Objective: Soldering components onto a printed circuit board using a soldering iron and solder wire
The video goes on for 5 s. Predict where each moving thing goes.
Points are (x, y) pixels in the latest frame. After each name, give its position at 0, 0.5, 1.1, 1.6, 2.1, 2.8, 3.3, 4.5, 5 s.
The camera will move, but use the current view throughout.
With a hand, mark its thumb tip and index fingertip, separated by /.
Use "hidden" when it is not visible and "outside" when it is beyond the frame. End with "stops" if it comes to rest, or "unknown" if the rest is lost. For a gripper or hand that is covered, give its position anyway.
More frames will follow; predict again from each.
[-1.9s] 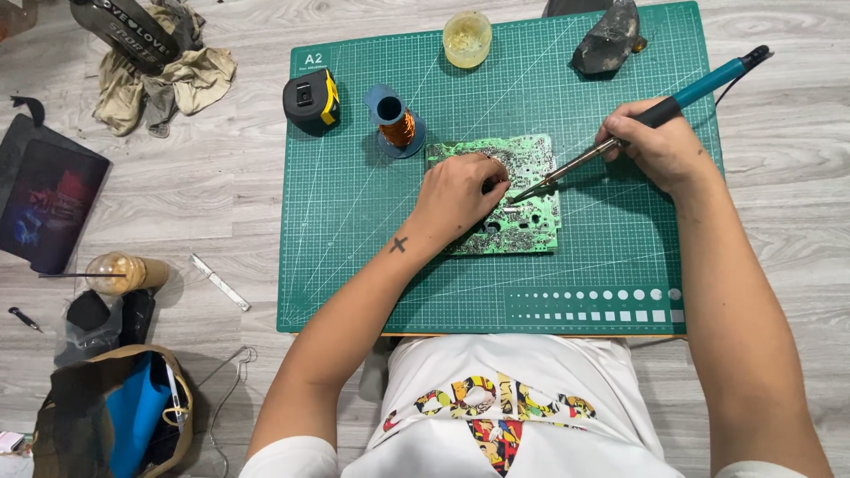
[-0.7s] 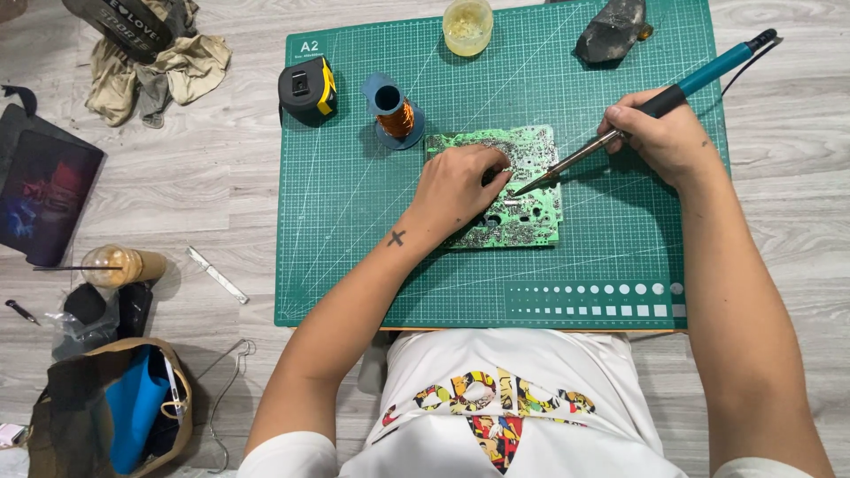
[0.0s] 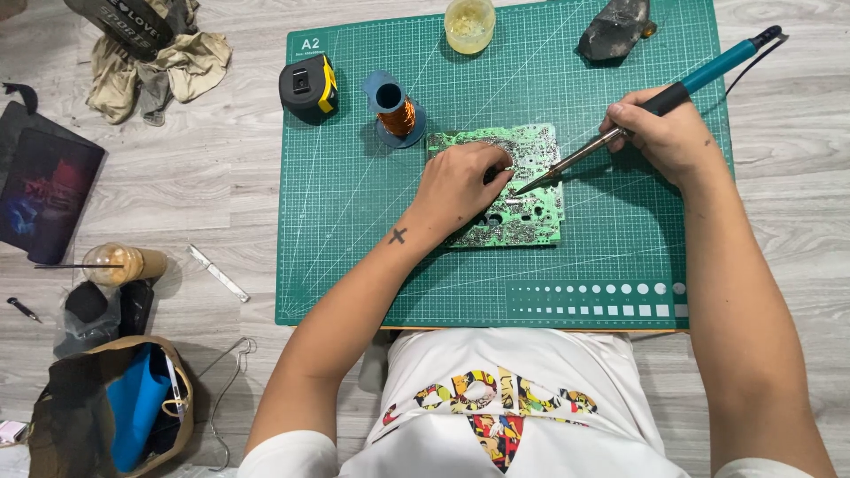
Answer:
teal soldering iron: (647, 112) (651, 114) (633, 86) (609, 71) stops
thin solder wire: hidden hidden (493, 126) (498, 129) (516, 142) (528, 152) (519, 153) (521, 132) (514, 137)
left hand: (503, 174)/(500, 168) (504, 176)/(507, 164) (486, 127)/(490, 118) (488, 125)/(486, 117) (505, 141)/(501, 137) (517, 175)/(518, 163) (516, 161)/(514, 164) (495, 146)/(482, 157) (503, 142)/(512, 141)
right hand: (613, 109)/(606, 120) (628, 100)/(621, 115) (635, 77)/(621, 83) (626, 87)/(604, 89) (542, 157)/(526, 145) (545, 129)/(536, 128) (528, 147)/(519, 140) (556, 118)/(552, 120) (528, 134)/(523, 132)

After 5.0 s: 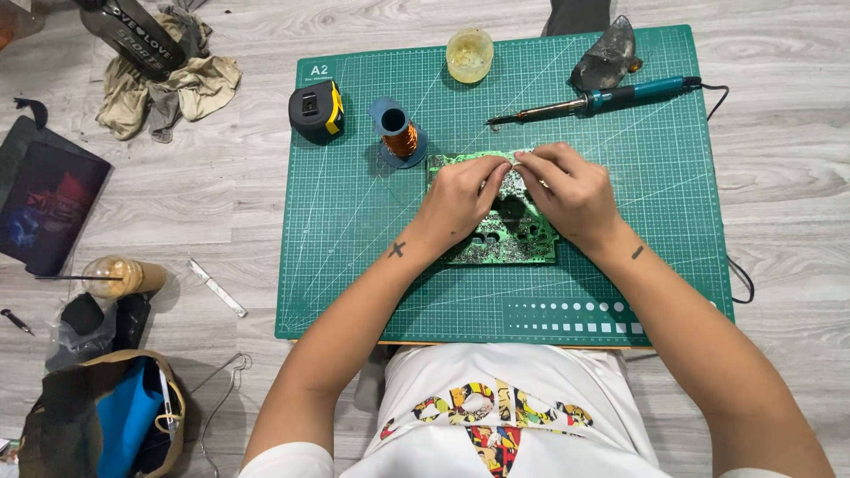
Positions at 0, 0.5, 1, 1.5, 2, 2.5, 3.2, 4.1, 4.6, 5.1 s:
left hand: (503, 164)/(511, 164) (497, 161)/(498, 160) (497, 162)/(501, 159) (495, 160)/(498, 160) (490, 160)/(494, 158) (493, 168)/(505, 139) (546, 213)/(537, 129) (598, 292)/(610, 196) unknown
right hand: (525, 159)/(521, 157) (522, 169)/(524, 155) (524, 162)/(522, 161) (521, 168)/(519, 166) (521, 162)/(512, 160) (492, 201)/(520, 116) (492, 204)/(482, 141) (476, 204)/(468, 130) (471, 166)/(480, 79) (489, 165)/(503, 74)

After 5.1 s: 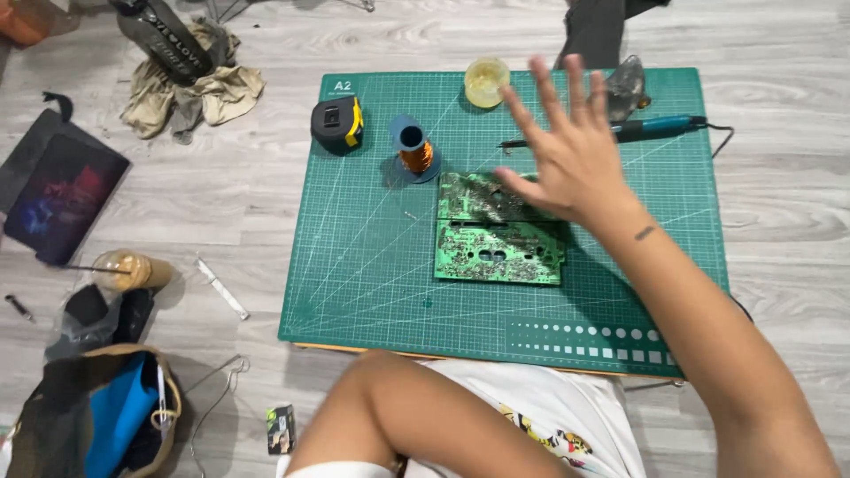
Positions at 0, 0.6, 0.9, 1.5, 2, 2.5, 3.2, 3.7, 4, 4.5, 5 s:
teal soldering iron: (614, 133) (596, 119) (587, 127) (588, 128) stops
thin solder wire: hidden hidden hidden hidden (498, 175) (491, 186) (472, 174) (486, 172) (495, 184) (497, 172) (495, 159)
left hand: outside (500, 196)/(500, 185) (506, 195)/(504, 194) (489, 179)/(485, 175) (492, 179)/(493, 176) (478, 187)/(480, 185) (442, 177)/(437, 186) (465, 179)/(461, 171) (486, 190)/(479, 191) (466, 192)/(470, 188) (436, 179)/(440, 173)
right hand: (493, 165)/(512, 80) (612, 145)/(626, 110) (610, 141)/(618, 116) (607, 141)/(610, 120) (508, 185)/(502, 175) (507, 190)/(496, 192) (514, 184)/(504, 187) (518, 179)/(509, 179) (508, 185)/(501, 187) (525, 174)/(517, 177) (556, 159)/(549, 162)

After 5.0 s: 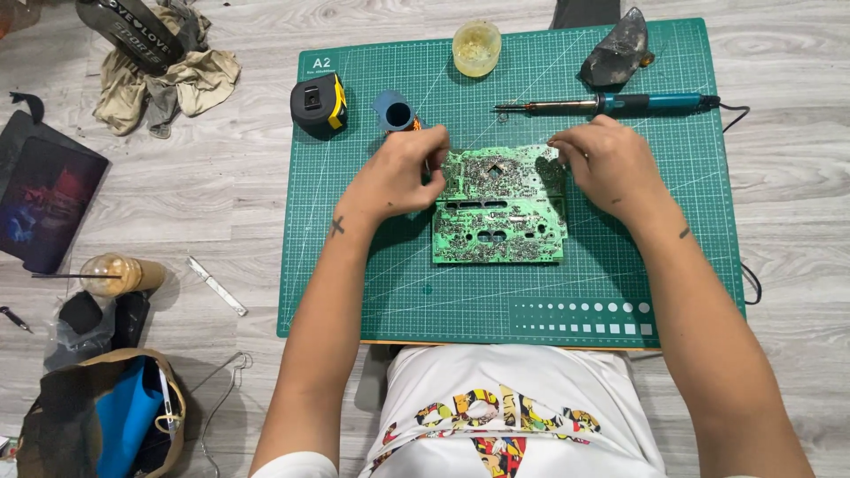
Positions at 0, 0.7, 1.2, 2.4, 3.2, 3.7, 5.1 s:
teal soldering iron: (610, 105) (610, 105) (610, 105) (610, 96) (651, 85) (660, 88) (617, 131)
thin solder wire: (498, 146) (504, 163) (495, 159) hidden hidden hidden hidden
left hand: (436, 171)/(439, 165) (492, 171)/(494, 167) (476, 168)/(473, 169) (471, 171)/(467, 168) (472, 170)/(468, 167) (472, 169)/(469, 165) (462, 181)/(455, 175)
right hand: (563, 143)/(556, 146) (520, 169)/(512, 163) (532, 160)/(527, 153) (630, 107)/(637, 90) (670, 88)/(740, 57) (698, 75)/(719, 82) (576, 133)/(578, 127)

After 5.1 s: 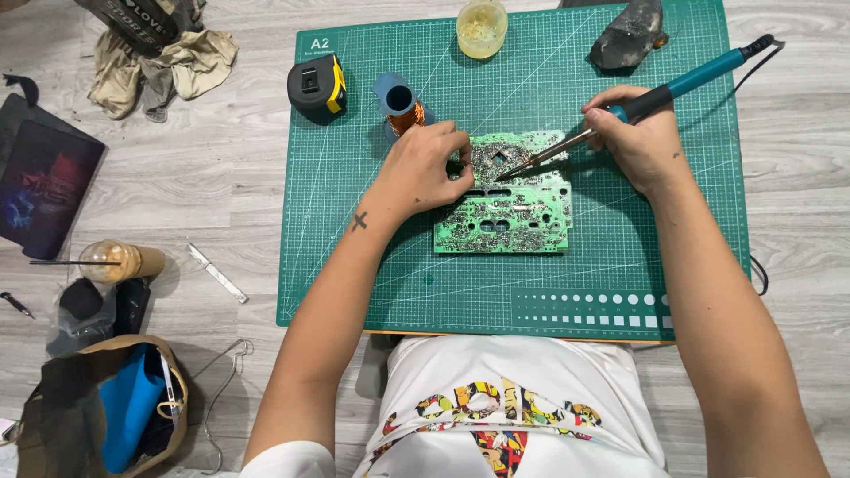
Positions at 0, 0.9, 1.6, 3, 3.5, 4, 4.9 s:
right hand: (587, 116)/(589, 110) (586, 112)/(591, 112) (585, 114)/(590, 112) (587, 114)/(590, 112) (585, 114)/(590, 113) (584, 115)/(587, 114) (604, 103)/(608, 103)

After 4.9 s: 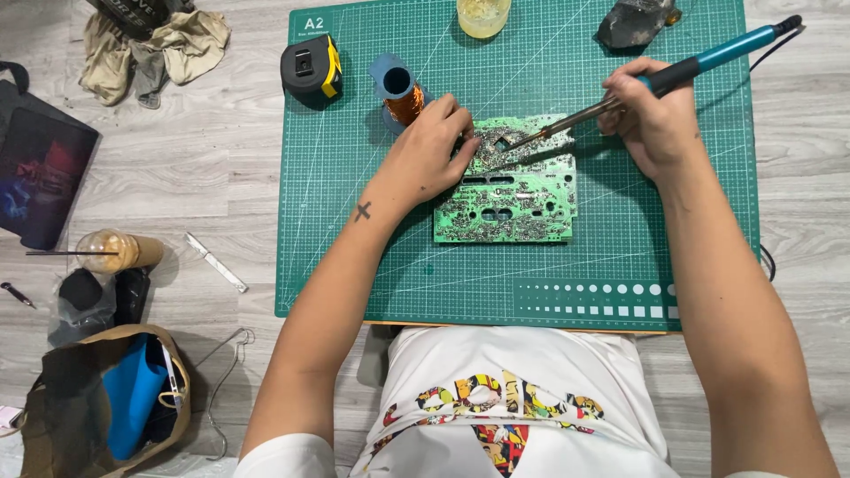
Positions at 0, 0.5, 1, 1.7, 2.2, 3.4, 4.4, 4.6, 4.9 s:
teal soldering iron: (648, 88) (668, 75) (721, 61) (722, 58) (688, 51) (634, 62) stops
green printed circuit board: (505, 179) (504, 179) (513, 166) (533, 155) (540, 156) (534, 169) stops
left hand: (473, 140)/(464, 135) (472, 140)/(466, 131) (464, 137)/(459, 131) (489, 151)/(480, 146) (494, 139)/(488, 136) (492, 140)/(492, 139) (498, 157)/(501, 158) stops
right hand: (613, 82)/(617, 82) (659, 58)/(655, 65) (730, 35)/(710, 48) (735, 33)/(712, 48) (707, 29)/(668, 36) (537, 165)/(527, 148) (527, 165)/(528, 159) (524, 173)/(522, 170) (525, 181)/(524, 177)

